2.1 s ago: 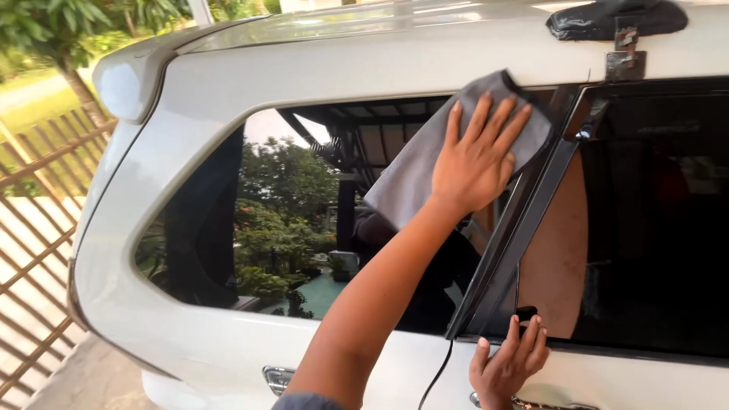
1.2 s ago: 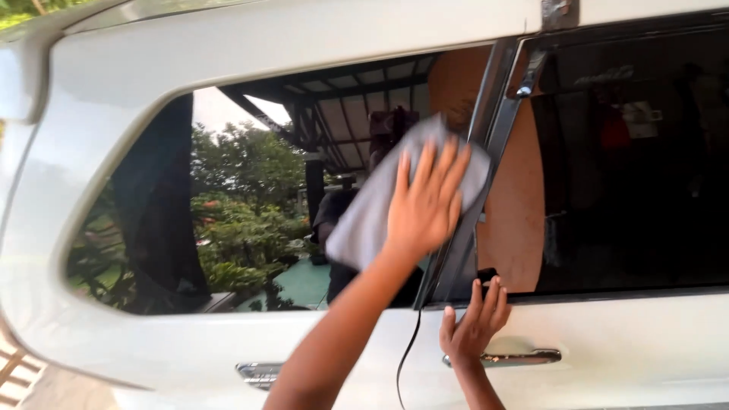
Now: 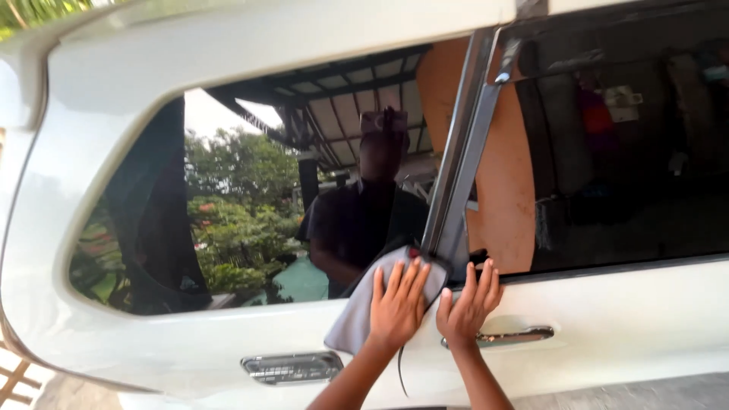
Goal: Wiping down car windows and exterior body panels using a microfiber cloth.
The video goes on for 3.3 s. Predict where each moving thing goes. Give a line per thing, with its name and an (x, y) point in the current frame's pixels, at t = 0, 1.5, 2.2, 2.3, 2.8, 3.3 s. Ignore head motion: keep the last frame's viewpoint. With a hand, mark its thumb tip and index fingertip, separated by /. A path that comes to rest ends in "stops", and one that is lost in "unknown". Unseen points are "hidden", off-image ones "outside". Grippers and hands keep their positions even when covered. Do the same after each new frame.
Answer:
gray microfiber cloth: (385, 301) (412, 129) (348, 175) (384, 166) (319, 298) (410, 245)
left hand: (424, 292)/(426, 259) (455, 126)/(441, 68) (385, 152)/(347, 108) (429, 158)/(398, 109) (355, 277)/(333, 246) (451, 256)/(435, 211)

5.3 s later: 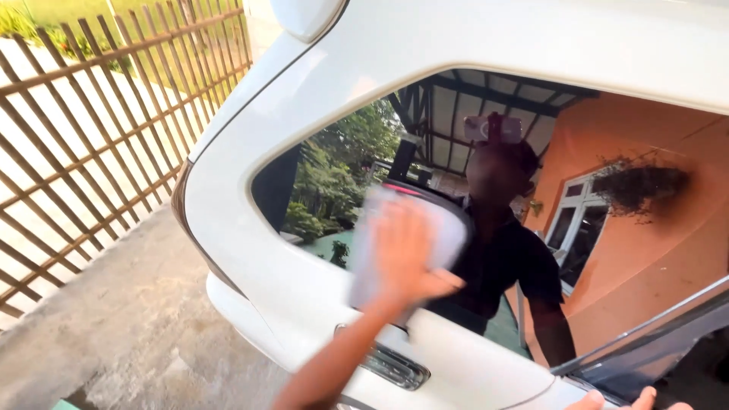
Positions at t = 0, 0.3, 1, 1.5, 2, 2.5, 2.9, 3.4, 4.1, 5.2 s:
gray microfiber cloth: (407, 248) (499, 318) (283, 236) (663, 285) (481, 269) (332, 239) (706, 224) (507, 152) (303, 187) (376, 171)
left hand: (444, 260)/(411, 211) (536, 363)/(547, 308) (306, 204)/(259, 181) outside (515, 270)/(516, 219) (335, 190)/(292, 179) outside (563, 141)/(578, 83) (320, 156)/(287, 121) (415, 150)/(398, 103)

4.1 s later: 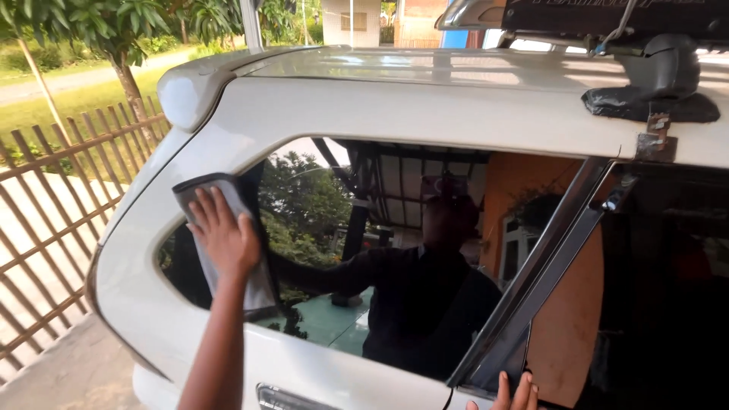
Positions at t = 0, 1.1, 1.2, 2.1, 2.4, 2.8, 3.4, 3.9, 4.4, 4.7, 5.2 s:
gray microfiber cloth: (228, 241) (284, 221) (358, 210) (244, 237) (482, 217) (321, 193) (412, 199) (430, 198) (220, 269) (269, 321) (581, 205)
left hand: (241, 214)/(211, 189) (314, 201)/(297, 168) (403, 201)/(394, 157) (264, 210)/(232, 181) (521, 239)/(530, 185) (347, 187)/(348, 143) (451, 200)/(445, 151) (467, 202)/(472, 151) (232, 246)/(198, 224) (265, 293)/(237, 293) (637, 190)/(627, 143)
right hand: (471, 399)/(503, 373) (472, 402)/(501, 376) (468, 400)/(497, 375) (474, 396)/(505, 371) (474, 397)/(507, 373) (469, 399)/(495, 370) (482, 391)/(515, 367) (493, 401)/(518, 376) (481, 398)/(510, 375) (485, 404)/(515, 378) (502, 403)/(535, 378)

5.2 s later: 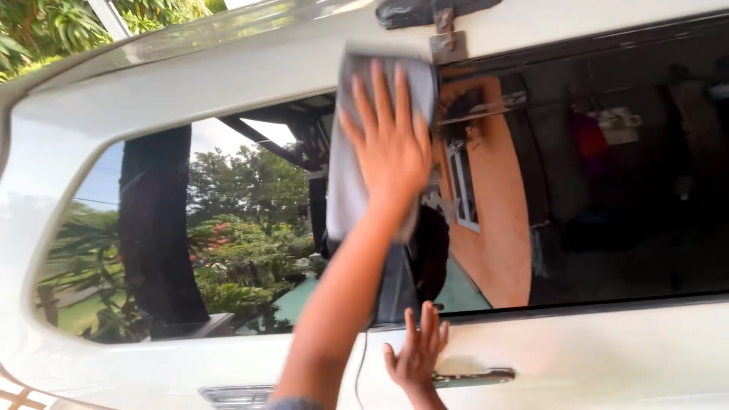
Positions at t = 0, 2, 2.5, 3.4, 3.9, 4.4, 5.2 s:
gray microfiber cloth: (380, 142) (543, 115) (652, 110) (531, 136) (621, 116) (633, 124) (607, 123)
left hand: (421, 113)/(396, 69) (585, 105)/(587, 58) (696, 114)/(711, 57) (470, 142)/(459, 94) (403, 174)/(351, 152) (397, 175)/(344, 156) (384, 180)/(338, 157)

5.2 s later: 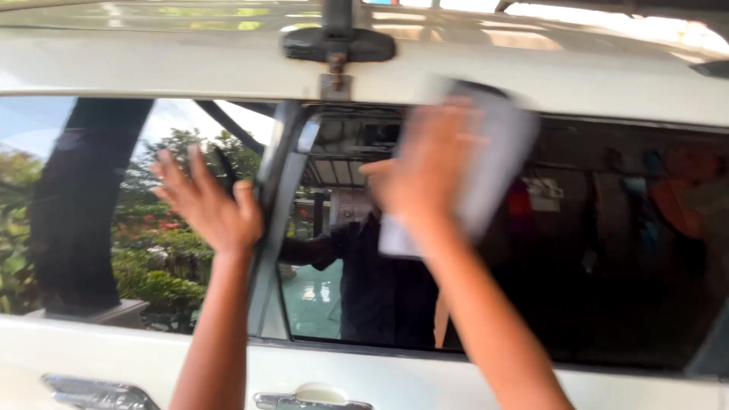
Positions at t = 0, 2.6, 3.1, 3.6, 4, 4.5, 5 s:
gray microfiber cloth: (458, 169) outside outside outside (454, 246) (641, 267) (408, 287)
right hand: (383, 160)/(433, 104) outside (722, 158)/outside outside (400, 289)/(416, 237) (588, 243)/(625, 212) (366, 283)/(368, 246)

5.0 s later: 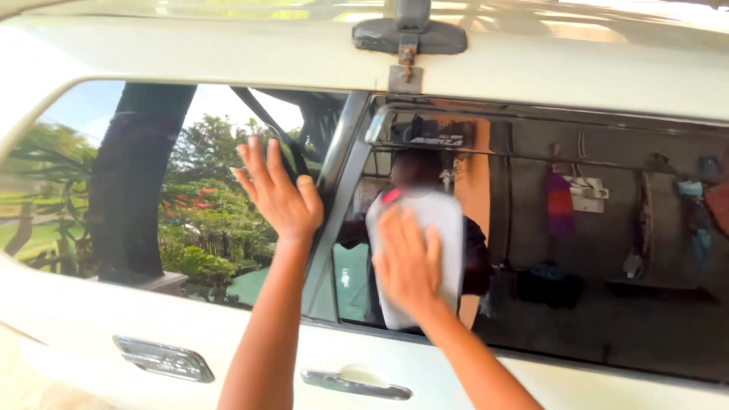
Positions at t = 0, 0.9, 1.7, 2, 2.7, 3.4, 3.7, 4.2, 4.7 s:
gray microfiber cloth: (416, 256) (344, 301) (365, 255) (413, 260) (359, 272) (400, 234) (355, 305) (377, 361) (347, 352)
left hand: (307, 174)/(273, 138) (287, 181)/(268, 140) (282, 190)/(258, 151) (282, 187)/(256, 147) (282, 188)/(254, 146) (289, 194)/(258, 153) (287, 189)/(257, 152) (282, 184)/(251, 146) (280, 184)/(251, 147)
right hand: (377, 250)/(381, 217) (307, 287)/(332, 249) (329, 247)/(361, 210) (373, 240)/(412, 214) (320, 265)/(348, 222) (356, 213)/(399, 181) (310, 294)/(340, 254) (348, 373)/(359, 326) (316, 346)/(339, 311)

